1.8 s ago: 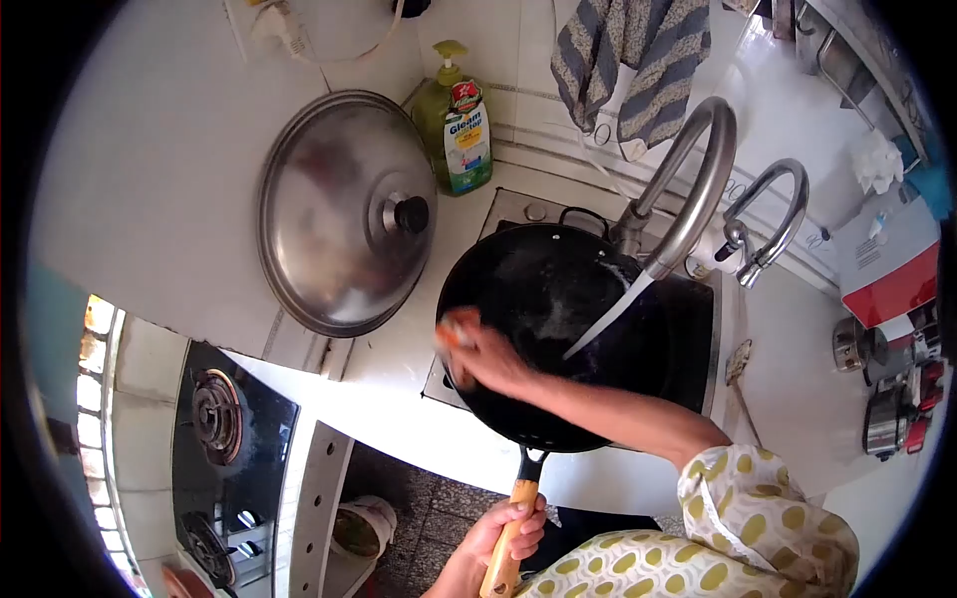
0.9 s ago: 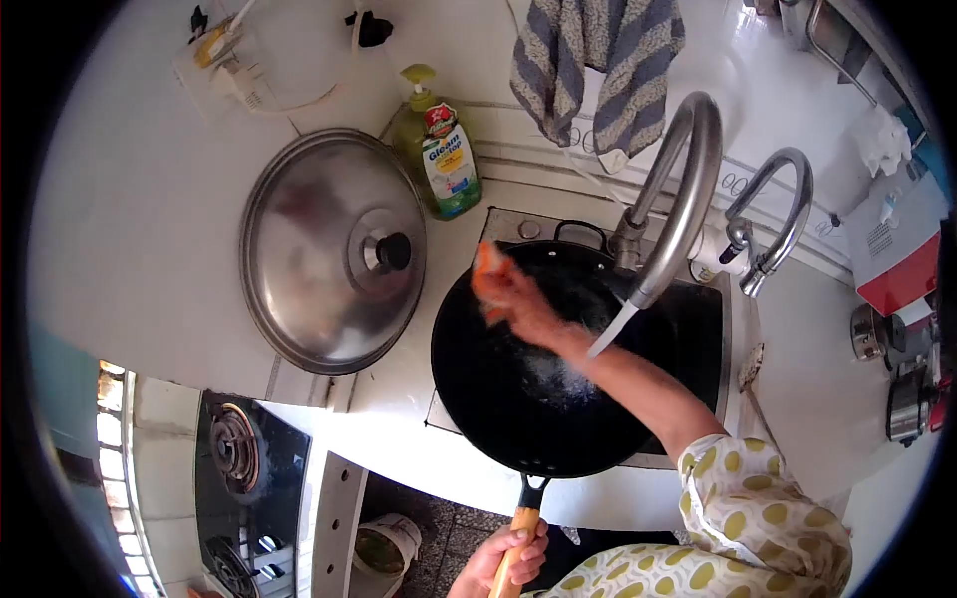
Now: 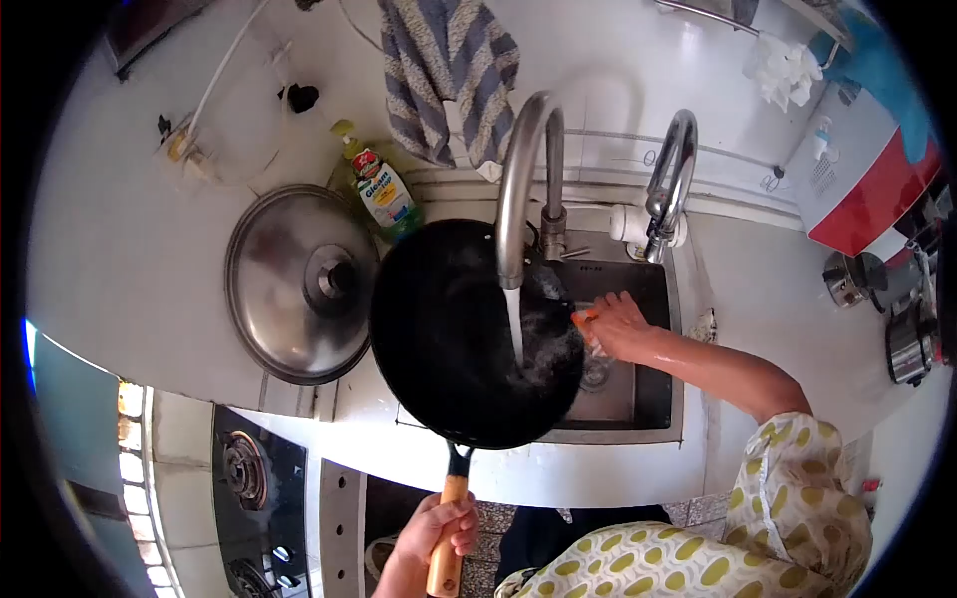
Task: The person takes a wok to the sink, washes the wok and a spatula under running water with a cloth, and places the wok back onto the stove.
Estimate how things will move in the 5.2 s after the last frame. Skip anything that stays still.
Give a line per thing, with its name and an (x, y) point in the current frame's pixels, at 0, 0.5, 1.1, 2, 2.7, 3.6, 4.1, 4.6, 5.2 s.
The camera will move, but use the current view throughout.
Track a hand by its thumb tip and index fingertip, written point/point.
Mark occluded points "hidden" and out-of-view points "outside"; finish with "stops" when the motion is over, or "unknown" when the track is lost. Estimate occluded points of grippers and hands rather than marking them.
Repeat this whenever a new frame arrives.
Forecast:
black wok with wooden handle: (476, 335) (468, 314) (495, 351) stops
orange and white dishcloth: (588, 327) (588, 334) (536, 335) (534, 295) (528, 435) (419, 414) (490, 255) (541, 414) (508, 301)
left hand: (464, 504)/(468, 506) (468, 499)/(463, 505) (476, 508)/(492, 507) (469, 502)/(487, 505) stops
right hand: (603, 338)/(591, 329) (604, 345)/(591, 329) (557, 314)/(559, 302) (541, 321)/(527, 301) (530, 436)/(535, 431) (437, 421)/(429, 414) (485, 283)/(473, 261) (548, 428)/(526, 424) (508, 315)/(497, 296)

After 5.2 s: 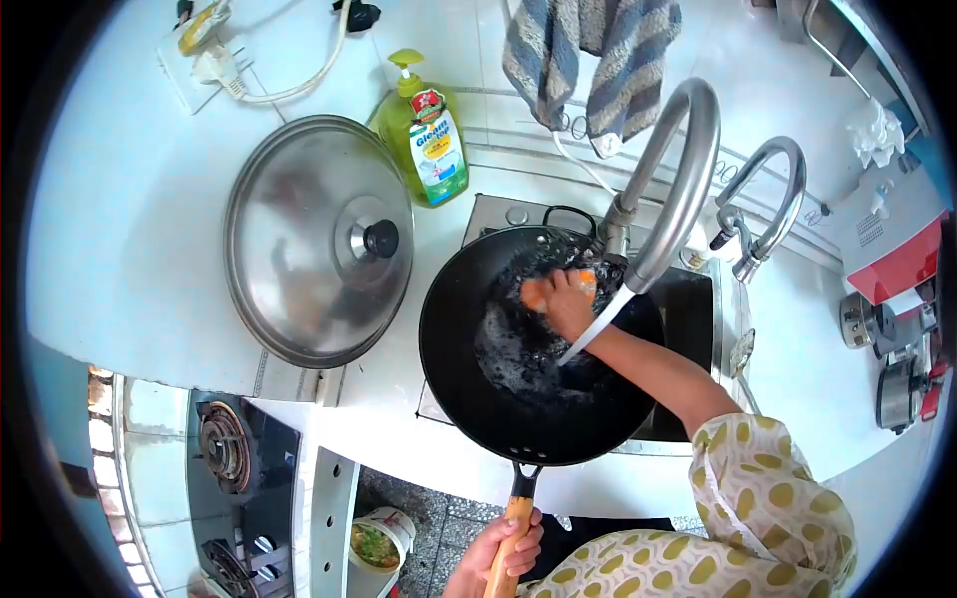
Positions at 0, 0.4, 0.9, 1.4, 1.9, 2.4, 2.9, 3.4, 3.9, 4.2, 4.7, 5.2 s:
black wok with wooden handle: (538, 345) (544, 345) (515, 304) (525, 329) (536, 345) stops
orange and white dishcloth: (550, 289) (536, 391) (628, 377) (652, 354) (540, 330) (556, 334) (556, 334) (556, 334) (550, 330) (556, 330) (536, 321) (582, 319)
metal spatula: (745, 381) (745, 381) (745, 381) (745, 381) (745, 381) (796, 370) (828, 373) (741, 386) (550, 416) (542, 403) (556, 387) (511, 365)
left hand: (512, 522)/(535, 522) (520, 525)/(534, 524) (523, 529)/(518, 534) (538, 529)/(538, 528) (518, 524)/(536, 522) (490, 504)/(515, 504) (427, 499)/(416, 483) (676, 505)/(675, 510) (553, 456)/(565, 456) (536, 446)/(543, 450) (549, 432)/(551, 436) (502, 441)/(511, 462)
right hand: (554, 305)/(546, 283) (560, 399)/(540, 390) (657, 383)/(641, 375) (682, 361)/(671, 350) (537, 352)/(527, 344) (763, 418)/(768, 402) (795, 398)/(806, 401) (737, 472)/(738, 476) (590, 355)/(586, 337) (557, 341)/(548, 337) (542, 325)/(542, 320) (585, 321)/(579, 307)

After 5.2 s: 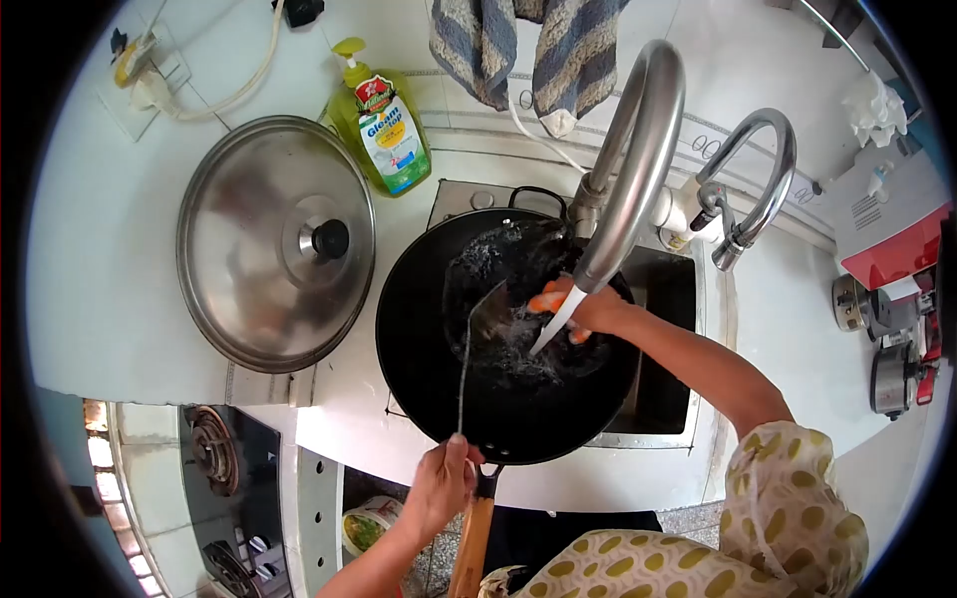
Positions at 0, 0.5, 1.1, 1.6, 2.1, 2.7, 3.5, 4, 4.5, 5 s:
orange and white dishcloth: (555, 306) (503, 312) (500, 364) (541, 337) (504, 332) (593, 327) (540, 314) (498, 382) (521, 324) (551, 281)
metal spatula: (465, 366) (515, 384) (555, 336) (537, 387) (530, 391) (626, 351) (541, 378) (520, 350) (496, 390) (449, 420)
left hand: (463, 444)/(473, 465) (462, 473)/(460, 485) (520, 401)/(522, 407) (500, 371)/(504, 401) (509, 402)/(501, 423) (575, 323)/(590, 327) (513, 379)/(528, 375) (494, 346)/(524, 348) (517, 393)/(518, 384) (439, 477)/(438, 464)
right hand: (556, 309)/(551, 294) (506, 312)/(499, 300) (523, 381)/(514, 352) (543, 345)/(534, 327) (503, 325)/(502, 314) (594, 287)/(594, 271) (541, 344)/(533, 318) (515, 403)/(505, 385) (518, 307)/(506, 294) (567, 292)/(549, 282)

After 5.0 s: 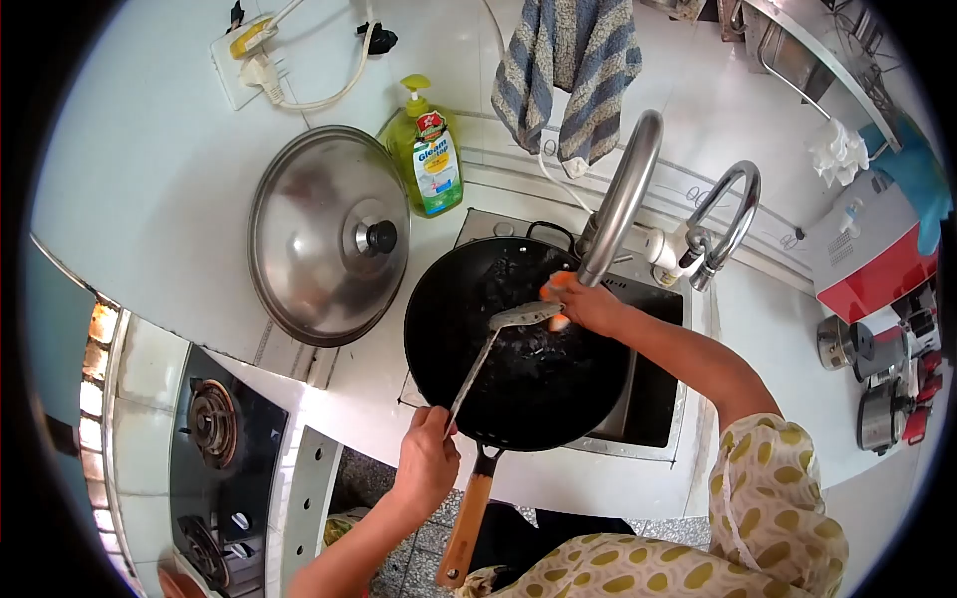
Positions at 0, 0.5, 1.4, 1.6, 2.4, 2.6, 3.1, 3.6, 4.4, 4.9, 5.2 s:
orange and white dishcloth: (558, 296) (532, 423) (538, 329) (537, 329) (535, 328) (543, 313) (521, 322) (499, 330) (527, 372) (525, 306) (540, 325)
metal spatula: (480, 360) (468, 368) (490, 352) (506, 353) (510, 346) (500, 348) (503, 364) (504, 371) (536, 339) (530, 350) (532, 368)
left hand: (447, 447)/(449, 432) (465, 464)/(473, 461) (500, 384)/(509, 378) (508, 369)/(515, 372) (506, 363)/(515, 361) (495, 370)/(506, 369) (498, 390)/(509, 384) (497, 387)/(508, 381) (504, 340)/(529, 344) (532, 362)/(539, 357) (522, 395)/(528, 400)
right hand: (569, 310)/(555, 300) (558, 438)/(545, 445) (506, 360)/(507, 335) (530, 385)/(522, 365) (535, 331)/(538, 315) (527, 369)/(525, 330) (519, 308)/(516, 304) (510, 347)/(510, 328) (528, 386)/(534, 380) (526, 305)/(534, 302) (534, 317)/(543, 320)

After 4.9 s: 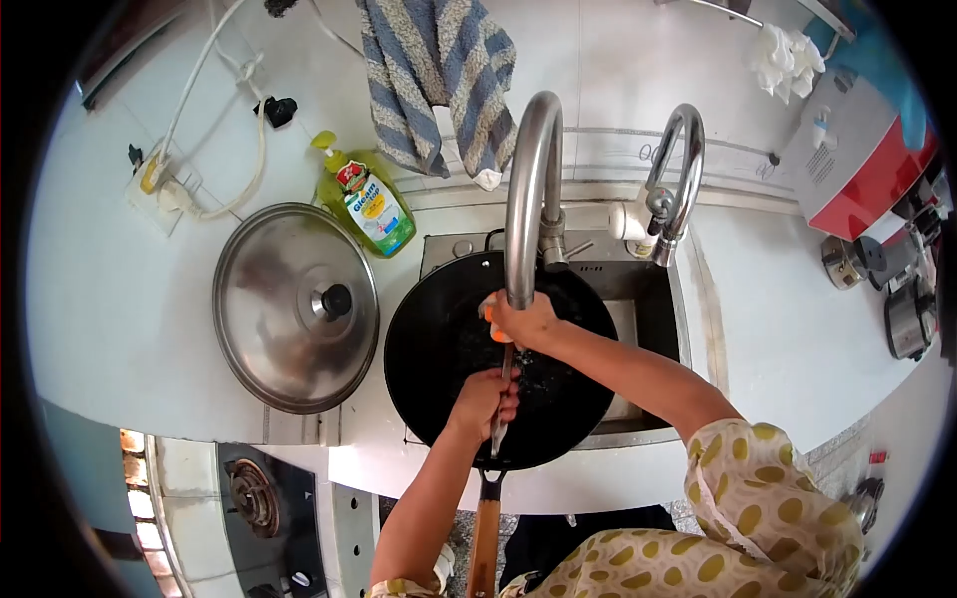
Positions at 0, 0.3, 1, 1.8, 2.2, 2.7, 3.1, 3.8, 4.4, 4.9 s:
black wok with wooden handle: (501, 360) (501, 360) (501, 360) (501, 360) (501, 360) (501, 360) (501, 360) (501, 360) (493, 354) (472, 323)
orange and white dishcloth: (496, 323) (516, 338) (544, 344) (501, 350) (537, 351) (539, 354) (507, 353) (476, 383) (585, 382) (621, 375)
metal spatula: (505, 369) (509, 388) (488, 351) (500, 330) (503, 333) (503, 389) (503, 389) (499, 384) (609, 406) (632, 390)
left hand: (511, 381)/(517, 373) (504, 417)/(512, 421) (490, 394)/(482, 368) (492, 338)/(517, 336) (538, 354)/(523, 343) (517, 322)/(511, 318) (497, 305)/(499, 305) (441, 509)/(457, 503) (500, 538)/(502, 530) (484, 536)/(474, 534)
right hand: (497, 321)/(505, 315) (507, 332)/(520, 330) (592, 264)/(587, 252) (499, 359)/(506, 350) (571, 278)/(581, 278) (546, 316)/(515, 349) (492, 374)/(493, 365) (490, 406)/(498, 383) (601, 413)/(585, 388) (633, 405)/(618, 364)

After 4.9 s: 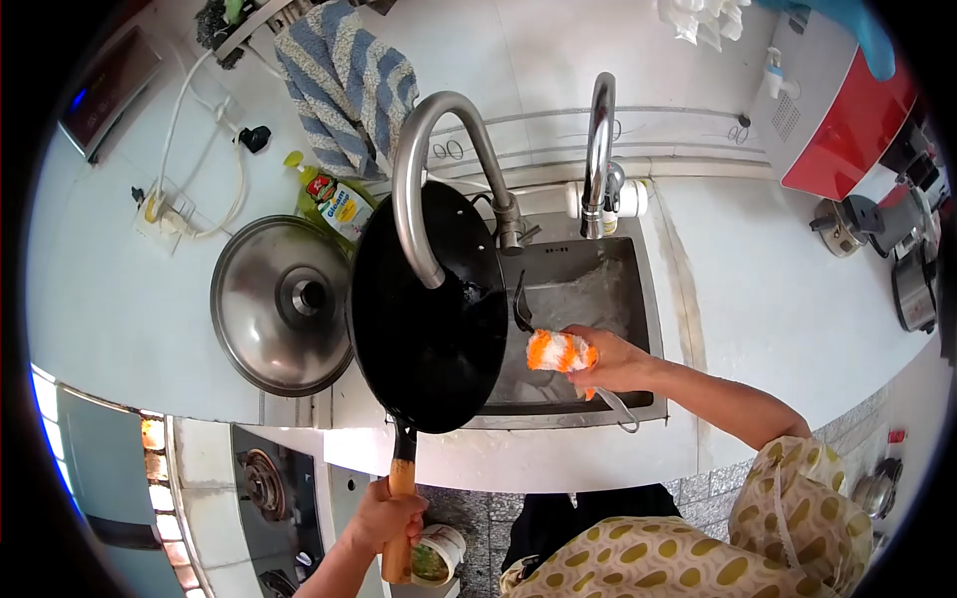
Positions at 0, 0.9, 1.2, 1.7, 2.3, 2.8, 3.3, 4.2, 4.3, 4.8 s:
black wok with wooden handle: (428, 308) (466, 344) stops
orange and white dishcloth: (561, 351) (482, 299) (514, 260) (529, 329) (466, 372) (491, 303) (458, 355) (530, 339) (512, 393) (422, 279)
metal spatula: (568, 366) (489, 361) (489, 361) (507, 371) (473, 348) (433, 365) (470, 346) (395, 374) (392, 381) (384, 395)
left hand: (425, 502)/(417, 500) (444, 503)/(453, 502) (401, 470)/(410, 464) (482, 297)/(493, 298) (458, 357)/(481, 359) (446, 385)/(447, 377) (452, 336)/(475, 332) (399, 410)/(396, 429) (392, 416)/(393, 440) (384, 430)/(391, 449)
right hand: (570, 381)/(558, 341) (512, 297)/(500, 280) (538, 264)/(533, 249) (523, 339)/(530, 317) (465, 381)/(470, 370) (500, 315)/(495, 301) (459, 366)/(464, 345) (552, 360)/(538, 350) (531, 410)/(522, 409) (429, 297)/(423, 283)

